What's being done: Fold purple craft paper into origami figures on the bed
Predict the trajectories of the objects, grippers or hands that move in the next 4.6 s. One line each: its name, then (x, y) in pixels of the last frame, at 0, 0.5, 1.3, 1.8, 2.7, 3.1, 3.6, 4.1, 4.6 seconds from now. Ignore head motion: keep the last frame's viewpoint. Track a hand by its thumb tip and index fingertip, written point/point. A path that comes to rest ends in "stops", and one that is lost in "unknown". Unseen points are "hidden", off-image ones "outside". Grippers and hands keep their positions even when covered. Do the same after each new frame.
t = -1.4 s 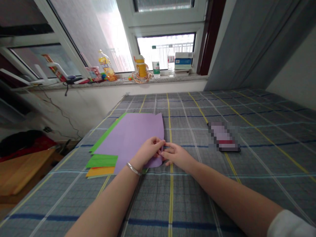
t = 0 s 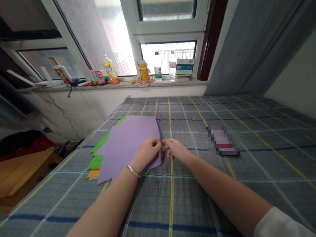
purple paper sheet: (139, 145) (167, 148) (187, 156) (190, 160) (191, 157) (189, 160) (188, 160) (187, 161) (189, 162)
left hand: (160, 143)/(157, 150) (170, 149)/(171, 146) (159, 153)/(165, 145) (158, 158)/(168, 150) (171, 154)/(167, 155) (170, 161)/(168, 147) (170, 152)/(165, 142) (170, 151)/(166, 146) (170, 151)/(168, 140)
right hand: (164, 140)/(160, 144) (184, 147)/(181, 142) (215, 157)/(205, 144) (212, 162)/(202, 160) (207, 157)/(210, 160) (206, 162)/(211, 140) (204, 164)/(203, 154) (194, 155)/(193, 147) (194, 149)/(192, 147)

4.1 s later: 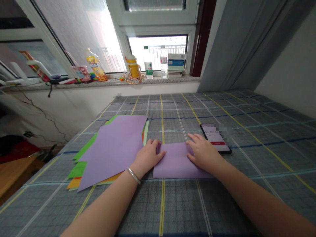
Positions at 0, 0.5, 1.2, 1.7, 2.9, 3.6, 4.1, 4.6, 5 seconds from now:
purple paper sheet: (182, 160) (184, 161) (184, 157) (183, 155) (179, 157) (182, 158) (181, 156) (179, 147) (179, 148)
left hand: (164, 151)/(160, 145) (164, 151)/(161, 140) (160, 141)/(158, 148) (159, 141)/(159, 142) (156, 139)/(155, 134) (157, 140)/(156, 136) (157, 141)/(158, 139) (157, 137)/(159, 136) (157, 136)/(160, 138)
right hand: (188, 154)/(187, 145) (188, 147)/(186, 146) (198, 140)/(199, 134) (199, 139)/(201, 136) (200, 139)/(197, 136) (201, 139)/(200, 136) (197, 138)/(196, 136) (193, 132)/(191, 133) (192, 133)/(191, 135)

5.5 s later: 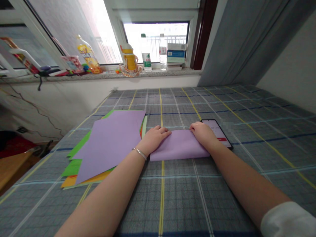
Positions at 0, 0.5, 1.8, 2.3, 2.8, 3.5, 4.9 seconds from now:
left hand: (165, 137)/(172, 133) (166, 138)/(171, 134) (174, 143)/(175, 132) (180, 160)/(181, 140) (175, 166)/(179, 147) (173, 163)/(174, 147) (178, 159)/(176, 159)
right hand: (192, 129)/(190, 131) (181, 137)/(175, 133) (174, 148)/(174, 130) (178, 159)/(175, 133) (185, 164)/(180, 139) (189, 159)/(184, 144) (185, 156)/(187, 158)

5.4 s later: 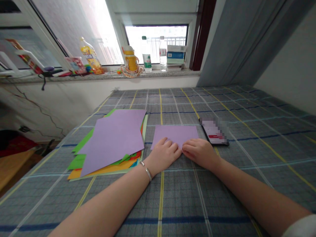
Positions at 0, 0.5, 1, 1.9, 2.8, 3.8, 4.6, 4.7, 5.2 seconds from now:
purple paper sheet: (177, 138) (176, 136) (173, 133) (175, 136) (177, 137) (186, 133) (181, 138) (181, 138) (179, 138)
left hand: (178, 153)/(177, 152) (176, 150)/(174, 149) (171, 145)/(170, 145) (178, 149)/(176, 148) (180, 150)/(176, 151) (165, 143)/(162, 145) (171, 151)/(168, 151) (171, 152)/(170, 151) (174, 152)/(171, 153)
right hand: (183, 151)/(186, 153) (187, 149)/(188, 151) (196, 145)/(197, 147) (185, 149)/(186, 149) (186, 149)/(187, 152) (199, 143)/(199, 145) (192, 150)/(191, 153) (191, 151)/(189, 153) (185, 152)/(187, 155)

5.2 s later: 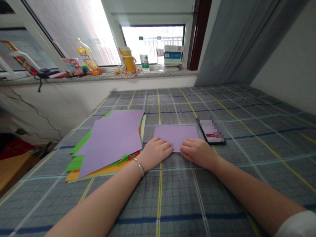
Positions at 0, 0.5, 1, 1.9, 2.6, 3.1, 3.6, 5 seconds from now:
purple paper sheet: (176, 138) (170, 134) (170, 136) (180, 135) (180, 137) (180, 137) (175, 137) (183, 138)
left hand: (172, 151)/(168, 152) (165, 145)/(162, 147) (168, 149)/(166, 149) (161, 142)/(157, 144) (162, 145)/(159, 139) (163, 146)/(156, 142) (161, 141)/(161, 135) (173, 148)/(177, 146)
right hand: (183, 151)/(185, 154) (197, 144)/(198, 147) (185, 150)/(187, 151) (196, 148)/(196, 150) (199, 151)/(191, 151) (203, 141)/(197, 141) (192, 145)/(189, 144) (182, 129)/(183, 130)

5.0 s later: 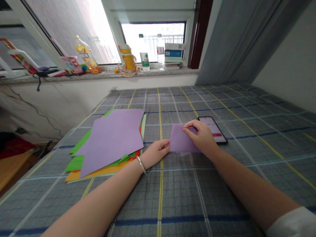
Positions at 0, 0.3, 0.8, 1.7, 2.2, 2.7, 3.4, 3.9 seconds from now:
purple paper sheet: (184, 138) (184, 138) (181, 145) (180, 148) (180, 147) (178, 144) (176, 142) (180, 145)
left hand: (173, 148)/(178, 146) (170, 144)/(177, 144) (172, 141)/(172, 149) (170, 139)/(168, 150) (169, 139)/(169, 149) (163, 134)/(167, 137) (160, 131)/(163, 130) (163, 137)/(166, 137)
right hand: (184, 129)/(184, 129) (184, 130)/(184, 130) (177, 136)/(178, 135) (175, 137)/(176, 138) (175, 137)/(176, 138) (180, 135)/(179, 134) (189, 130)/(187, 129) (189, 134)/(187, 135)

